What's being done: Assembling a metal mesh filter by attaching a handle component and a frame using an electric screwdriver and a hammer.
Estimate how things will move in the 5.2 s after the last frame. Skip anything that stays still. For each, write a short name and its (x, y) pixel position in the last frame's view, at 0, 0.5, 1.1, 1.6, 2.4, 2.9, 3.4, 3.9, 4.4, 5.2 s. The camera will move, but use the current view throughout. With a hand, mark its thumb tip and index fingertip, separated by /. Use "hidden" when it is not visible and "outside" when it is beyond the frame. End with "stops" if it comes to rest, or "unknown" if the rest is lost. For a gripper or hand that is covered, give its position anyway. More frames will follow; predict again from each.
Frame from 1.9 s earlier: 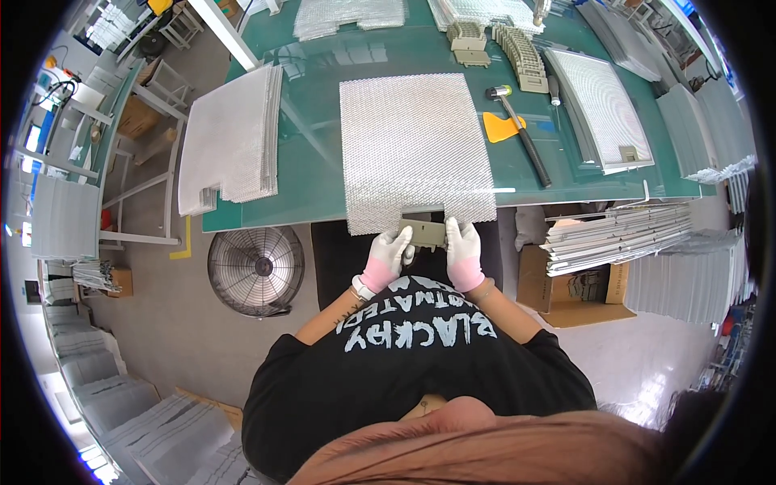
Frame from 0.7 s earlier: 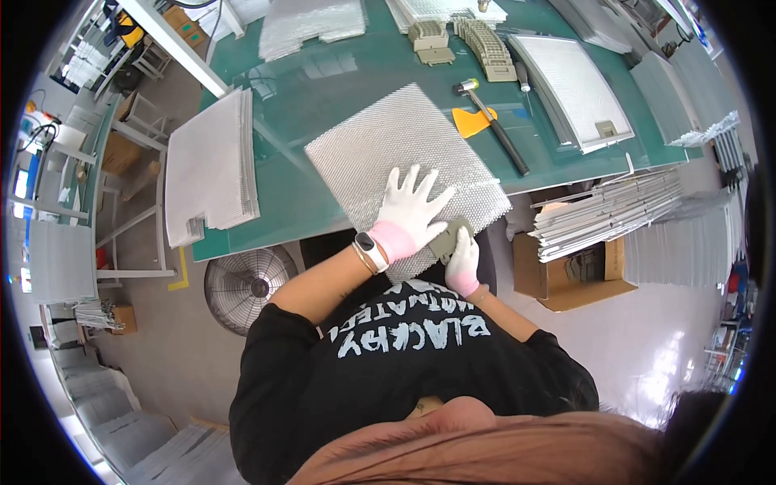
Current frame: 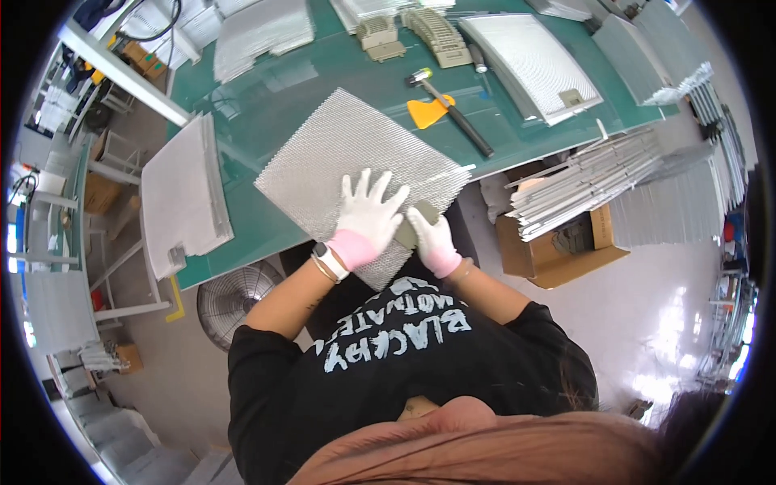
silver metal mesh sheet: (361, 182) (359, 164) (353, 136) (355, 129) (347, 131) (347, 131) (347, 131) (337, 150) (294, 111) (301, 130)
olive plastic handle: (416, 223) (397, 213) (372, 194) (359, 186) (359, 187) (359, 187) (359, 187) (340, 206) (310, 159) (328, 166)
aluminium frame strip: hidden hidden hidden hidden hidden (365, 241) (399, 310) (449, 245) (424, 226) (405, 289)
left hand: (397, 217)/(404, 187) (380, 200)/(389, 172) (351, 219)/(355, 185) (339, 209)/(347, 175) (438, 250)/(443, 230) (187, 272)/(221, 265) (313, 245)/(310, 237) (402, 192)/(421, 180) (361, 124)/(372, 120) (259, 199)/(262, 183)
right hand: (410, 211)/(406, 211) (392, 224)/(387, 217) (529, 190)/(523, 179) (510, 195)/(511, 188) (457, 226)/(454, 206) (552, 181)/(528, 176) (479, 81)/(467, 90) (431, 178)/(435, 145) (398, 166)/(390, 141) (385, 132)/(385, 136)

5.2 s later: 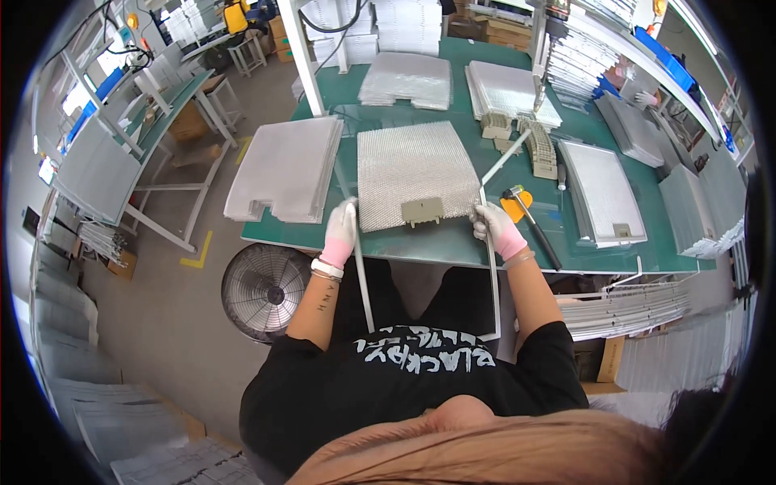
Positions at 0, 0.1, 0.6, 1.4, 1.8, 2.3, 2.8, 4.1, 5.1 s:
silver metal mesh sheet: (416, 173) (409, 169) (446, 134) (444, 33) (451, 36) (434, 132) (431, 177) (427, 282) (425, 289)
olive plastic handle: (422, 211) (416, 207) (453, 211) (435, 138) (434, 144) (424, 209) (420, 229) (417, 233) hidden
aluminium frame strip: (434, 336) (433, 338) (437, 335) (419, 237) (420, 232) (419, 233) (419, 232) (418, 231) (452, 232)
left hand: (357, 206)/(363, 197) (356, 203)/(366, 192) (374, 212)/(359, 180) (338, 128)/(338, 109) (350, 139)/(346, 122) (355, 176)/(358, 150) (365, 186)/(364, 167) (344, 254)/(364, 249) (435, 259)/(452, 247)
right hand: (475, 206)/(474, 210) (477, 209)/(476, 211) (518, 220)/(509, 198) (515, 137)/(523, 151) (515, 150)/(521, 157) (511, 186)/(512, 166) (505, 192)/(507, 181) (537, 341)/(532, 314) (521, 341)/(523, 318)

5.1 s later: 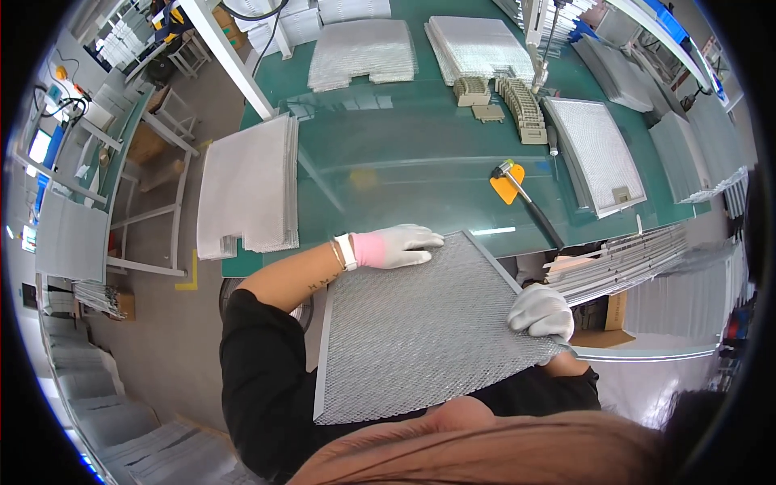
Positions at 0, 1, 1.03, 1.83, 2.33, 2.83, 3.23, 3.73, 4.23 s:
silver metal mesh sheet: (424, 325) (391, 189) (390, 189) (408, 176) (408, 191) (387, 199) (387, 185) (387, 189) (410, 193)
olive plastic handle: hidden (386, 222) (386, 221) (408, 227) (411, 232) (391, 239) (389, 238) (391, 240) (406, 223)
aluminium frame strip: (443, 236) (389, 224) (389, 224) (407, 233) (403, 188) (382, 195) (386, 182) (387, 186) (411, 190)
left hand: (428, 260)/(444, 240) (268, 195)/(263, 186) (273, 187)/(268, 179) (309, 155)/(304, 147) (322, 164)/(319, 151) (326, 165)/(279, 141) (319, 140)/(279, 124) (310, 152)/(291, 132) (276, 188)/(258, 169)
right hand: (530, 363)/(532, 334) (492, 161)/(491, 148) (497, 156)/(495, 145) (515, 133)/(558, 79) (519, 155)/(472, 125) (444, 170)/(392, 144) (442, 152)/(386, 124) (441, 159)/(390, 131) unknown

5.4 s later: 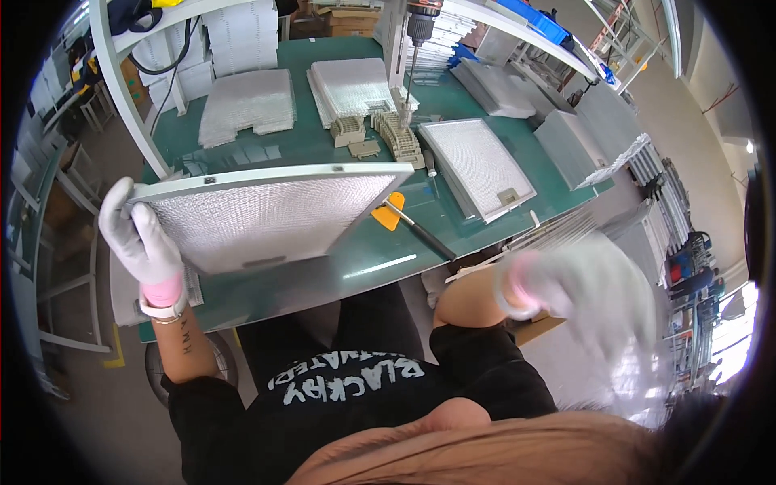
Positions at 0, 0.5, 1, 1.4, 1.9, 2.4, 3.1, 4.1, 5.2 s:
silver metal mesh sheet: (264, 222) (243, 209) (265, 194) (262, 195) (263, 202) (261, 195) (264, 184) (256, 195) (261, 188)
olive plastic handle: (264, 262) (200, 210) (202, 196) (200, 198) (199, 205) (202, 200) (204, 192) (197, 203) (204, 192)
aluminium frame strip: (264, 219) (243, 207) (265, 191) (262, 193) (263, 199) (261, 195) (264, 184) (256, 195) (261, 188)
black-handled hammer: (415, 227) (425, 224) (516, 152) (465, 180) (411, 225) stops
orange electric screwdriver with grey screw feeder: (412, 22) (412, 22) (412, 22) (412, 22) (412, 22) (429, 23) (442, 32) (497, 49) (402, 36)
left hand: (141, 207)/(124, 182) (358, 203)/(389, 195) (382, 189)/(378, 135) (382, 185)/(374, 131) (383, 194)/(372, 164) (386, 175)/(363, 179) (385, 186)/(375, 165) (382, 183)/(368, 165) (386, 177)/(376, 174)
right hand: (608, 307)/(603, 315) (433, 232)/(429, 224) (509, 201)/(513, 148) (477, 221)/(472, 174) (430, 160)/(438, 128) outside outside outside outside

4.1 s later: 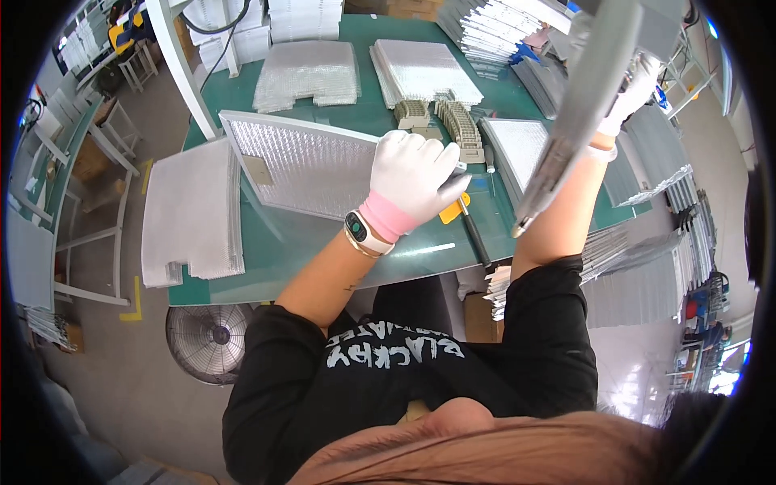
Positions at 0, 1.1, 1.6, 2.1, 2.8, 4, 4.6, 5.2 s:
silver metal mesh sheet: (325, 170) (332, 163) (333, 161) (328, 161) (335, 255) (422, 317) (429, 323) (379, 296)
olive plastic handle: (257, 170) (267, 159) (272, 155) (278, 153) (303, 198) hidden hidden (374, 248)
aluminium frame strip: (325, 170) (332, 163) (333, 161) (328, 161) (335, 255) (414, 298) (422, 311) (379, 296)
orange electric screwdriver with grey screw feeder: (606, 79) (528, 47) (475, 69) (467, 72) (484, 64) (437, 160) (431, 180) (496, 43)
left hand: (460, 177)/(451, 157) (465, 173)/(457, 169) (465, 177)/(463, 165) (461, 181)/(460, 167) (324, 341)/(327, 334) (401, 297)/(390, 289) (408, 308)/(413, 290) (368, 246)/(354, 240)
right hand: (644, 28)/(624, 6) outside (565, 23)/outside (594, 40)/(514, 42) (611, 25)/outside (489, 172)/(460, 106) (492, 216)/(437, 152) (560, 22)/outside

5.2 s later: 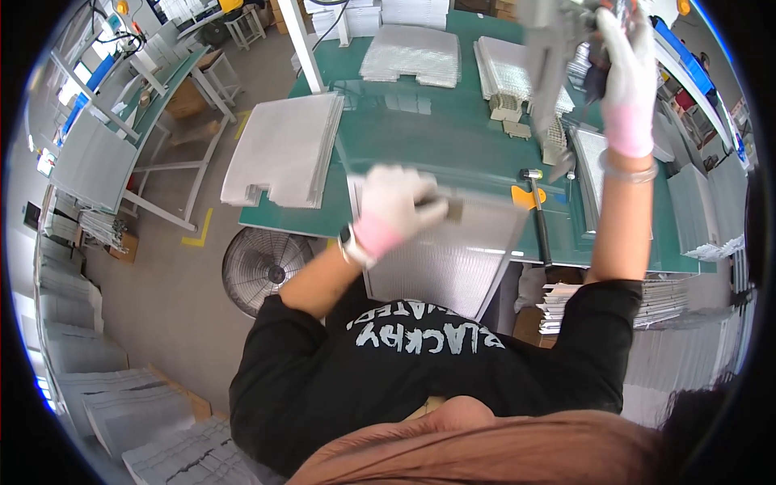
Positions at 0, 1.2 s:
silver metal mesh sheet: (436, 255) (590, 195)
olive plastic handle: (444, 209) (643, 230)
aluminium frame strip: (436, 255) (590, 195)
orange electric screwdriver with grey screw feeder: (582, 48) (530, 9)
left hand: (439, 205)/(428, 196) (312, 195)/(279, 165)
right hand: (614, 14)/outside (642, 246)/(649, 231)

